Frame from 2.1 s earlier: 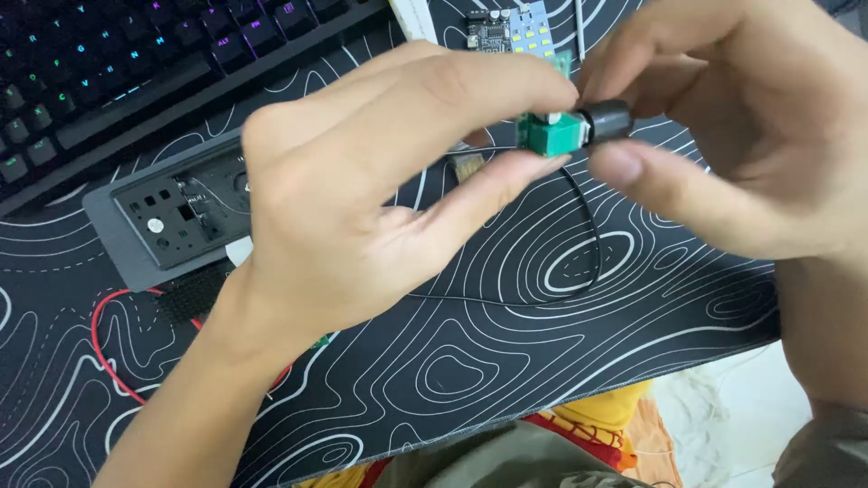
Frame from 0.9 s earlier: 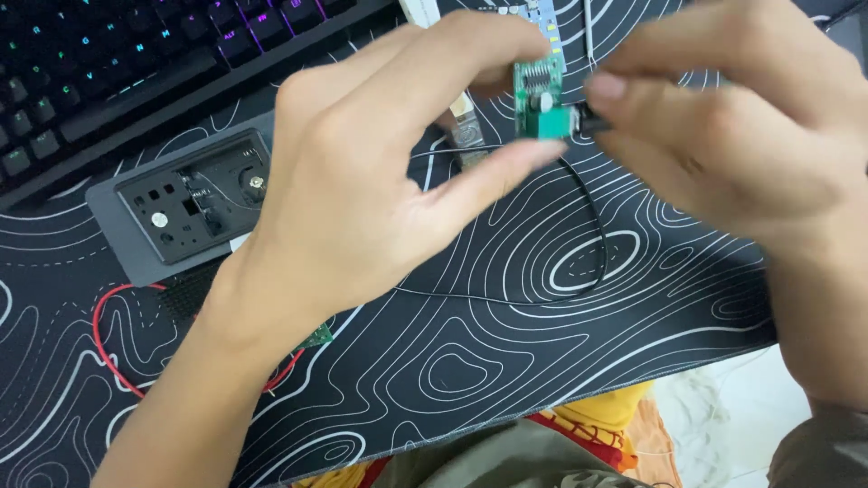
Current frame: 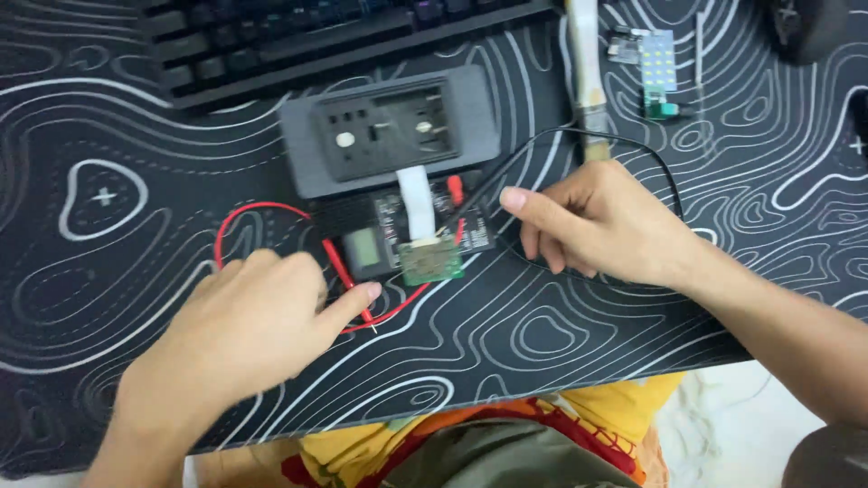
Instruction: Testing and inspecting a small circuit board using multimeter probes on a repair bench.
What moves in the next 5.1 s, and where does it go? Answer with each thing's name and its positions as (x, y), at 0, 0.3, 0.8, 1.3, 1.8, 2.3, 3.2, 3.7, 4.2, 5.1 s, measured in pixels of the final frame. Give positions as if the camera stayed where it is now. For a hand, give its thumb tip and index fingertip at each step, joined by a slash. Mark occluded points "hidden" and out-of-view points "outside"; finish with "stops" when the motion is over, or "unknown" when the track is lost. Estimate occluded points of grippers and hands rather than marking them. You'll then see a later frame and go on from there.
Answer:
red multimeter probe: (347, 281) (261, 274) outside (293, 262) (300, 282) (335, 201) (303, 216) (341, 235) (349, 237) (307, 238)
black multimeter probe: (480, 187) (477, 208) (584, 156) (502, 255) (526, 225) (521, 208) (517, 195) hidden hidden (693, 97)
green circuit board with white ribbon cable: (431, 260) (431, 260) (431, 260) (431, 260) (438, 224) (434, 204) stops
left hand: (373, 289)/(290, 339) (290, 323)/(254, 352) (36, 145)/(148, 164) (337, 231)/(335, 243) (347, 260)/(384, 212) (360, 194)/(366, 103) (333, 202)/(375, 182) (370, 224)/(401, 183) (382, 227)/(406, 178) (351, 221)/(343, 201)
right hand: (505, 199)/(535, 270) (479, 164)/(514, 235) (535, 178)/(530, 211) (446, 279)/(447, 204) (464, 255)/(468, 192) (462, 236)/(468, 176) (458, 230)/(464, 174) (419, 363)/(434, 289) (297, 383)/(390, 320) (681, 47)/(705, 73)

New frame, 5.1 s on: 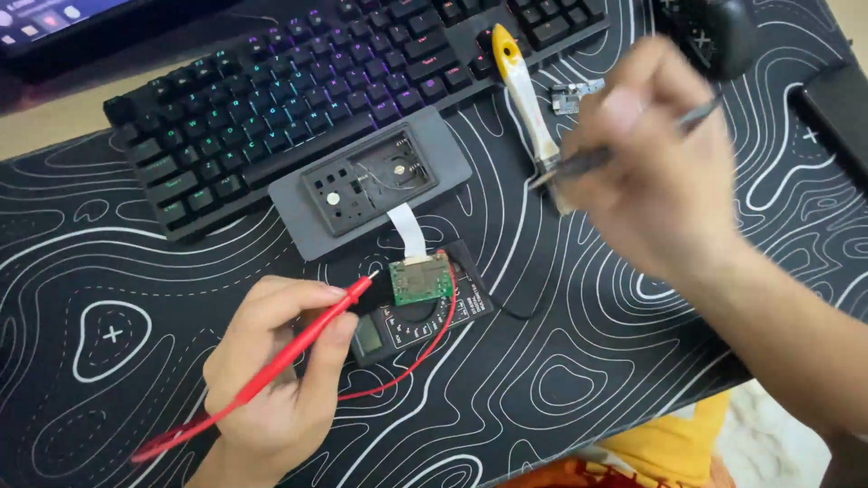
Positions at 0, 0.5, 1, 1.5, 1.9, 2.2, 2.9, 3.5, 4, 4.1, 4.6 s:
red multimeter probe: (302, 342) (308, 325) (354, 317) (343, 324) (344, 321) (356, 327) (356, 320) (358, 307) (363, 301) (365, 297) (372, 293)
black multimeter probe: (624, 146) (636, 66) (522, 191) (508, 223) (510, 236) (507, 253) (497, 242) (502, 242) (505, 246) (503, 249) (518, 253)
green circuit board with white ribbon cable: (420, 281) (420, 281) (420, 281) (420, 281) (420, 281) (419, 269) (420, 271) (420, 272) (430, 272) (432, 271) (440, 271)
left hand: (342, 315)/(332, 297) (349, 306)/(347, 290) (387, 301)/(378, 280) (391, 293)/(384, 276) (384, 298)/(381, 286) (399, 312)/(390, 290) (400, 305)/(392, 288) (393, 298)/(391, 280) (397, 299)/(403, 281) (397, 296)/(406, 277) (406, 288)/(414, 269)
right hand: (599, 109)/(630, 123) (648, 42)/(609, 67) (486, 220)/(479, 212) (467, 256)/(465, 239) (474, 263)/(470, 244) (467, 276)/(460, 252) (458, 264)/(456, 249) (464, 267)/(456, 248) (466, 268)/(461, 251) (465, 269)/(459, 260) (476, 272)/(467, 256)

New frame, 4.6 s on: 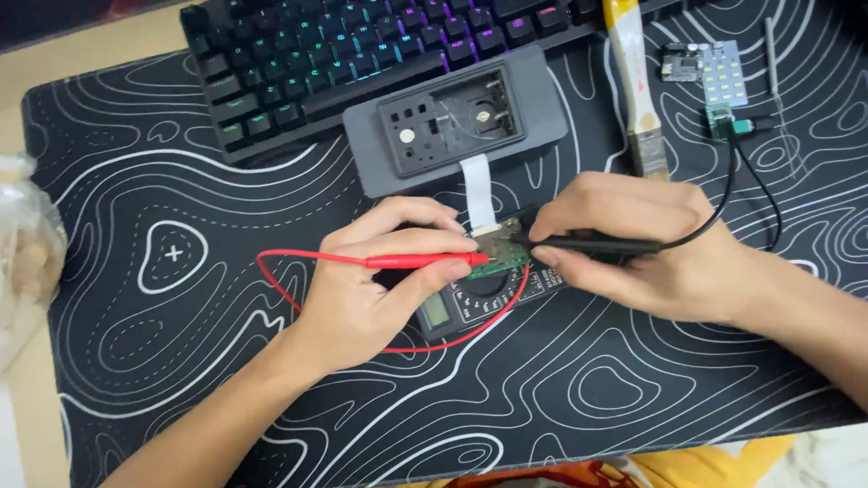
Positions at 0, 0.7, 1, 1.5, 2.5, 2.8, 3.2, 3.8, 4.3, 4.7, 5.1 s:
red multimeter probe: (425, 262) (425, 275) (422, 276) (428, 291) (425, 289) (426, 286) (426, 283) (433, 285) (425, 283) stops
left hand: (461, 262)/(473, 244) (462, 273)/(470, 255) (458, 274)/(467, 253) (460, 288)/(464, 257) (456, 279)/(467, 258) (464, 283)/(468, 255) (467, 274)/(473, 254) (476, 270)/(478, 258) (466, 272)/(470, 257) stops
right hand: (540, 259)/(533, 239) (550, 262)/(543, 240) (551, 264)/(541, 240) (554, 255)/(543, 242) (556, 255)/(552, 241) (550, 257)/(543, 238) (541, 263)/(540, 240) (537, 262)/(526, 237) (540, 260)/(528, 239) (543, 257)/(533, 240) (536, 266)/(524, 242)

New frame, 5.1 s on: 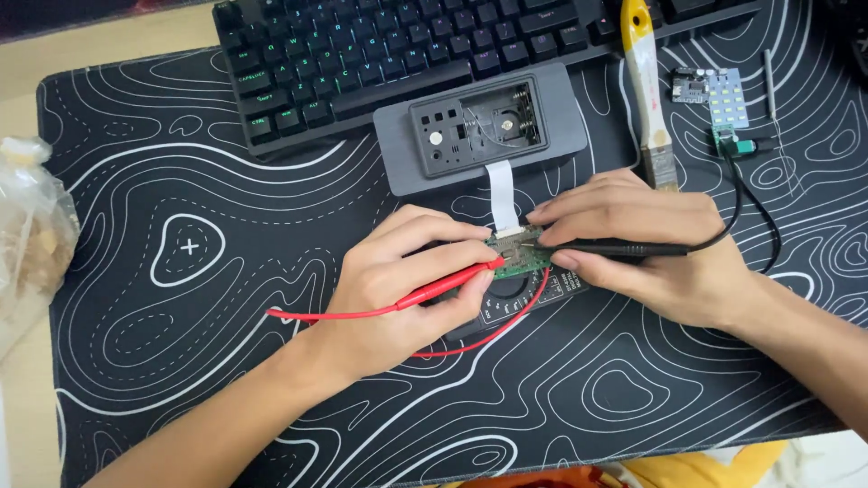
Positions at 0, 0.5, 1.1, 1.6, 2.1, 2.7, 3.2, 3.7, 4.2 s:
black multimeter probe: (614, 248) (600, 228) (596, 224) (596, 216) (623, 238) (615, 240) (607, 219) (622, 239) (624, 241)
left hand: (490, 271)/(496, 259) (489, 268)/(492, 260) (472, 257)/(483, 248) (486, 263)/(491, 251) (488, 263)/(494, 251) (484, 272)/(505, 265) (495, 273)/(500, 253) (491, 269)/(500, 252) (487, 270)/(497, 252)
right hand: (557, 266)/(545, 243) (544, 283)/(535, 224) (543, 265)/(531, 217) (546, 271)/(530, 197) (574, 246)/(570, 219) (559, 245)/(545, 226) (543, 239)/(544, 234) (560, 246)/(545, 229) (566, 246)/(548, 227)

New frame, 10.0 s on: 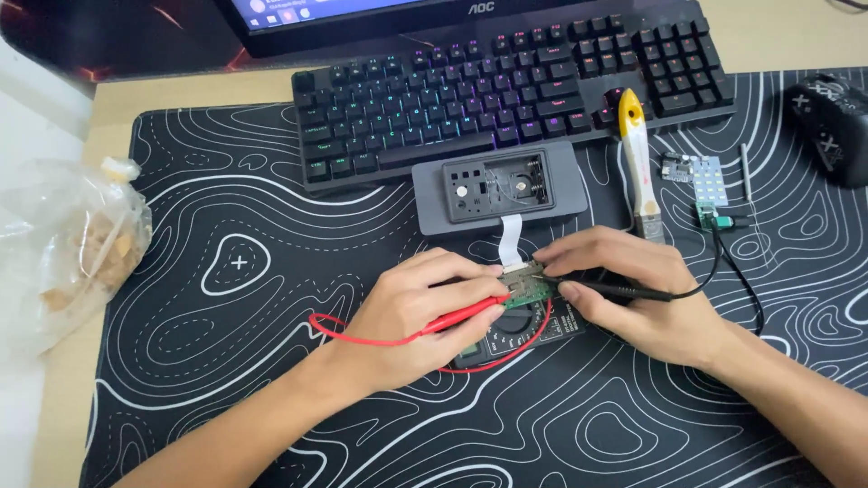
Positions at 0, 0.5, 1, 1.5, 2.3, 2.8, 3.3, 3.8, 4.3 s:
red multimeter probe: (465, 313) (456, 310) (459, 315) (466, 312) (462, 311) (460, 309) (458, 308) (470, 299) (454, 293)

